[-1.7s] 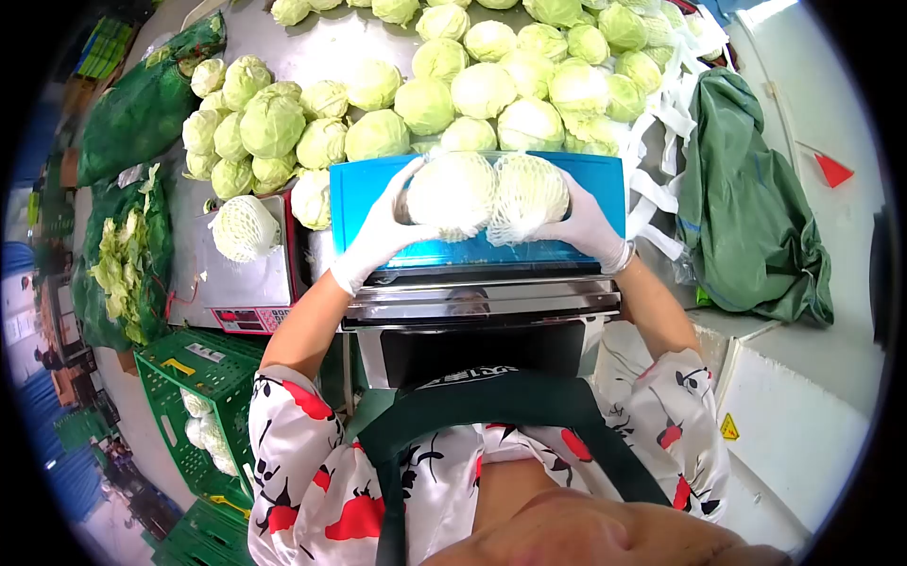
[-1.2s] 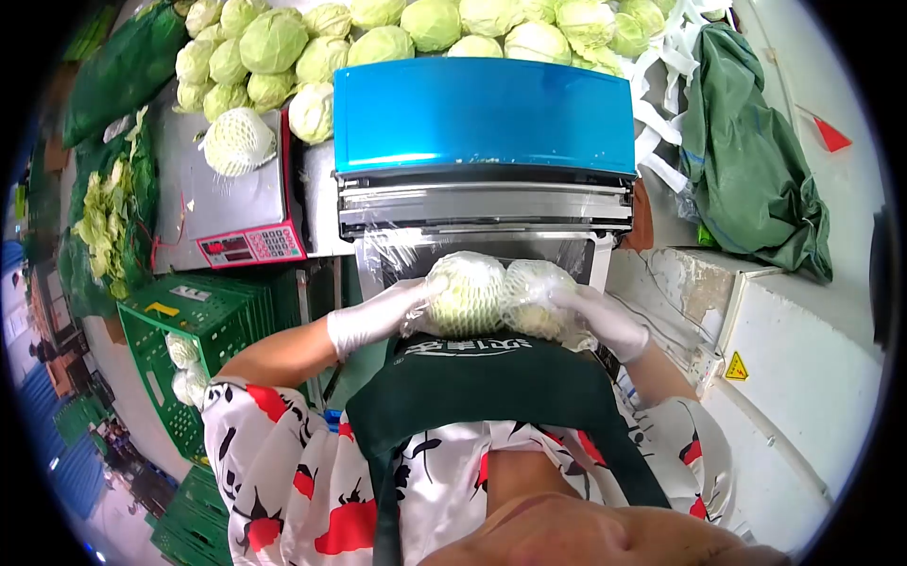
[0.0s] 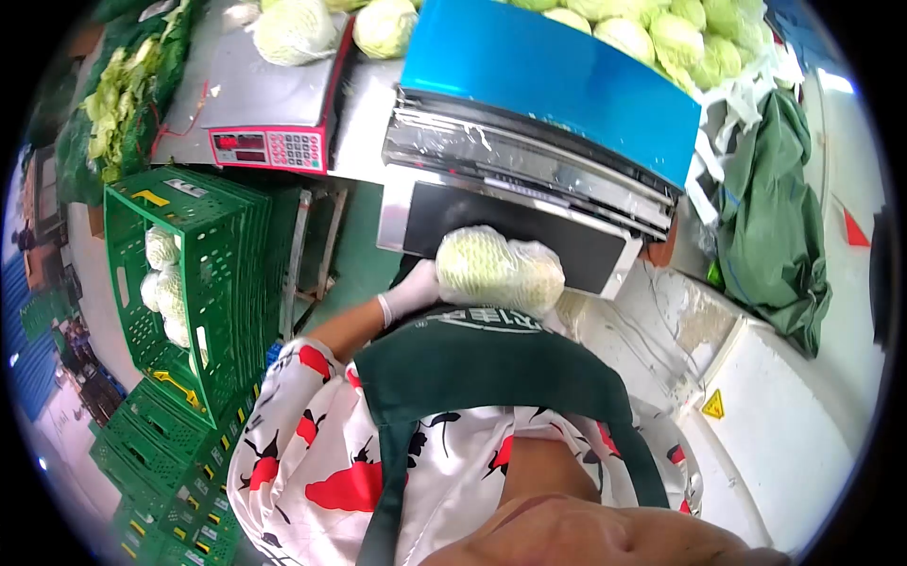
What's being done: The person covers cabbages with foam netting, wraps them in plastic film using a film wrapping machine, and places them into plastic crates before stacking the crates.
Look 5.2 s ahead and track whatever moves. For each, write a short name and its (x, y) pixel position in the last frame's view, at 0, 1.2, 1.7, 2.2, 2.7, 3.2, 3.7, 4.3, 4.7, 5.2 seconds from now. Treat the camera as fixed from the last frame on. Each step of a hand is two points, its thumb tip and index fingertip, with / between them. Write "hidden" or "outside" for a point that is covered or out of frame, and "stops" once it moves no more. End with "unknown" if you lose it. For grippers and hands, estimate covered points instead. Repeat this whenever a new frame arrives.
pair of foam-netted cabbages: (499, 272) (221, 172) (224, 194) stops
pale bare cabbage: (384, 27) (384, 27) (384, 27) (368, 30) (367, 14) outside outside outside outside outside
left hand: (463, 287)/(466, 275) (139, 342)/(131, 313) (109, 205)/(92, 213) (255, 1)/outside outside outside outside outside outside outside
right hand: (522, 292)/(533, 289) (189, 332)/(185, 285) (318, 159)/(325, 123) (363, 30)/(351, 12) (385, 25)/(359, 2) outside outside outside outside outside

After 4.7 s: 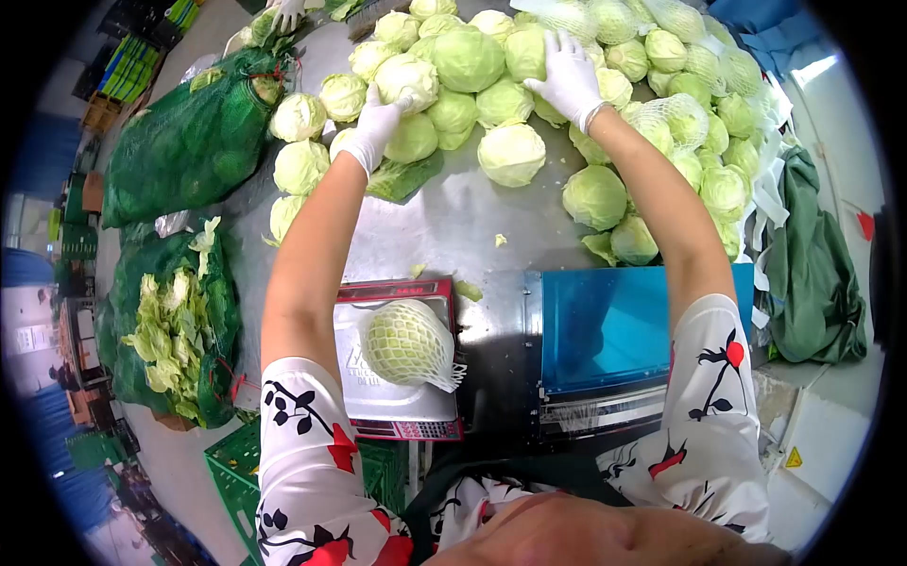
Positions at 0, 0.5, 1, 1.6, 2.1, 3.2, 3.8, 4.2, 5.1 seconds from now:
pair of foam-netted cabbages: (310, 405) (310, 405) (310, 405) (310, 405) (294, 338) (183, 490) hidden hidden hidden
green plastic crate: (248, 481) (248, 481) (248, 481) (248, 481) (311, 527) outside outside outside outside
pale bare cabbage: (512, 154) (516, 162) (569, 86) hidden hidden hidden hidden hidden hidden
left hand: (410, 97)/(375, 86) (340, 151)/(336, 139) (252, 308)/(248, 281) outside outside unknown
right hand: (531, 75)/(549, 38) (513, 187)/(518, 126) (562, 87)/(578, 45) (303, 390)/(277, 357) (260, 477)/(255, 453) outside outside outside unknown

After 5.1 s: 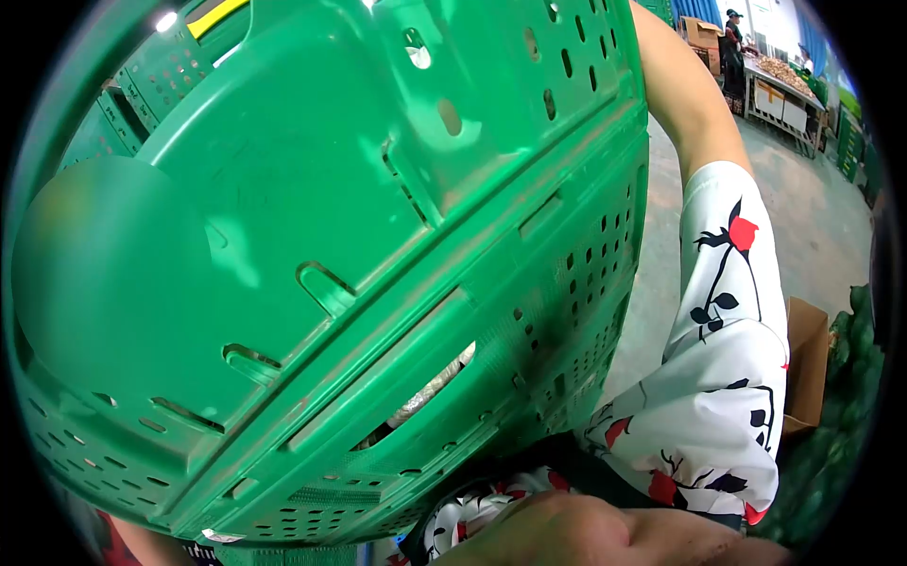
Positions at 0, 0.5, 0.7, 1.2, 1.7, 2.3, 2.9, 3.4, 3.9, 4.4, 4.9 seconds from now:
green plastic crate: (312, 212) (221, 193) (85, 339) (334, 506) (334, 506) (334, 506) (334, 506) hidden hidden hidden hidden
left hand: (148, 432)/(141, 419) (162, 451)/(148, 434) (110, 466)/(90, 449) (44, 363)/(46, 325) outside outside unknown
right hand: outside/(572, 11) (746, 69)/(714, 65) (808, 327)/(798, 302) outside outside unknown

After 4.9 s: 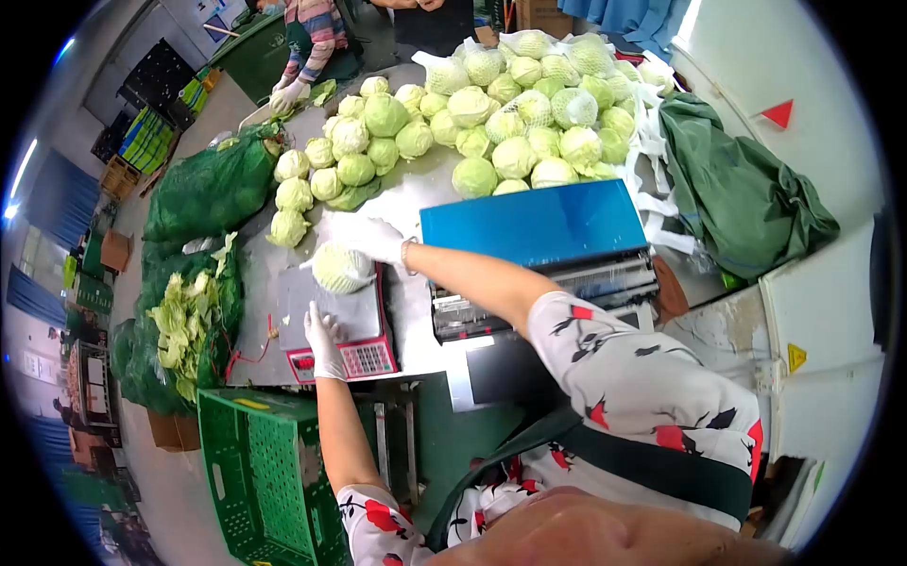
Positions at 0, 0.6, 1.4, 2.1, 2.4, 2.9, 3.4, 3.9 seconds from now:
foam-netted cabbage: (342, 265) (462, 216) (543, 221) stops
clear plastic film: hidden hidden (542, 300) (555, 281) (556, 283) (555, 283) (551, 280) (555, 305)
left hand: (313, 303)/(312, 309) (456, 219)/(440, 211) (456, 301)/(430, 275) (478, 291)/(468, 274) (478, 286)/(475, 276) (470, 293)/(476, 281) (471, 285)/(475, 281) (465, 304)/(463, 310)
right hand: (341, 247)/(348, 226) (469, 203)/(467, 207) (616, 265)/(620, 258) (653, 255)/(643, 252) (648, 268)/(637, 258) (641, 274)/(633, 260) (632, 258)/(630, 248) (648, 284)/(649, 283)

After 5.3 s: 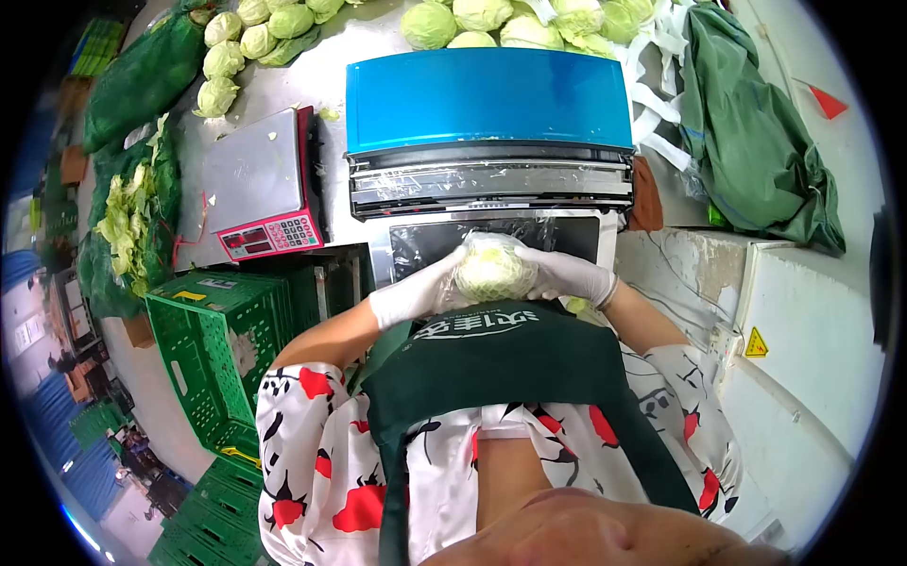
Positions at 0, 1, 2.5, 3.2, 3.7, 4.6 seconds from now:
foam-netted cabbage: (493, 270) (492, 312) hidden hidden hidden hidden
foam-netted cabbage: hidden hidden outside (498, 105) (476, 107) (483, 116)
clear plastic film: (493, 248) (489, 178) (489, 178) (489, 178) (475, 177) (482, 166)
left hand: (461, 247)/(487, 262) (458, 277)/(463, 252) outside (483, 122)/(453, 68) (401, 178)/(380, 151) (468, 131)/(451, 98)
right hand: (521, 248)/(511, 276) (478, 293)/(456, 286) outside (514, 115)/(543, 75) (565, 167)/(576, 153) (505, 114)/(495, 106)

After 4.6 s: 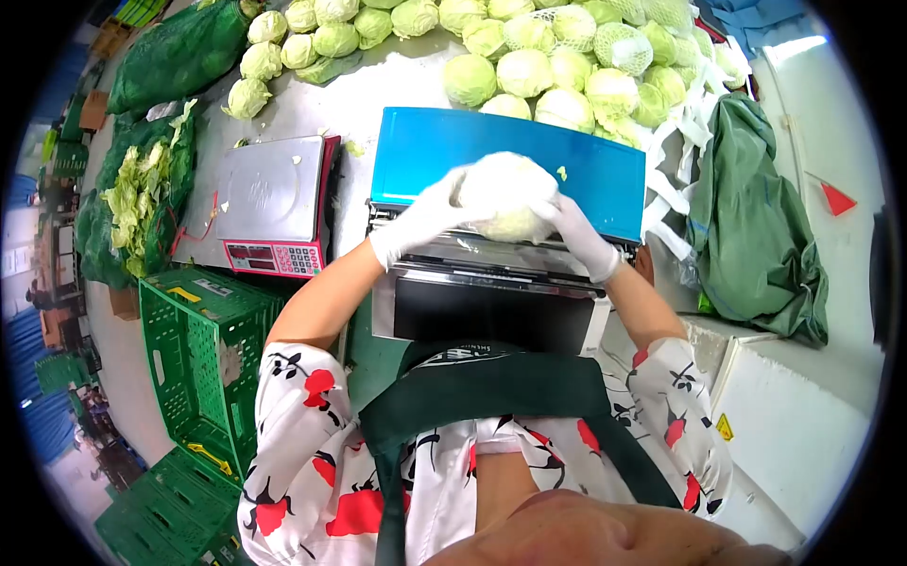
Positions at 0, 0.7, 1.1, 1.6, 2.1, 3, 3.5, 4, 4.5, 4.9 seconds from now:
foam-netted cabbage: (507, 197) (486, 334) (478, 358) (468, 382) (368, 370) hidden hidden hidden hidden (232, 423)
foam-netted cabbage: hidden hidden hidden hidden outside outside outside outside (538, 174) (543, 192)
clear plastic film: (496, 243) (483, 308) (480, 359) (472, 372) (500, 250) stops
left hand: (494, 216)/(481, 172) (452, 345)/(458, 332) (407, 338)/(418, 326) (445, 345)/(455, 333) (326, 326)/(370, 322) (283, 97)/(271, 81) outside/(453, 2) outside (528, 180)/(518, 127) (429, 211)/(405, 167)
right hand: (531, 206)/(522, 191) (522, 347)/(518, 338) (557, 357)/(553, 366) (458, 358)/(442, 351) (472, 326)/(472, 312) (786, 89)/(793, 87) unknown

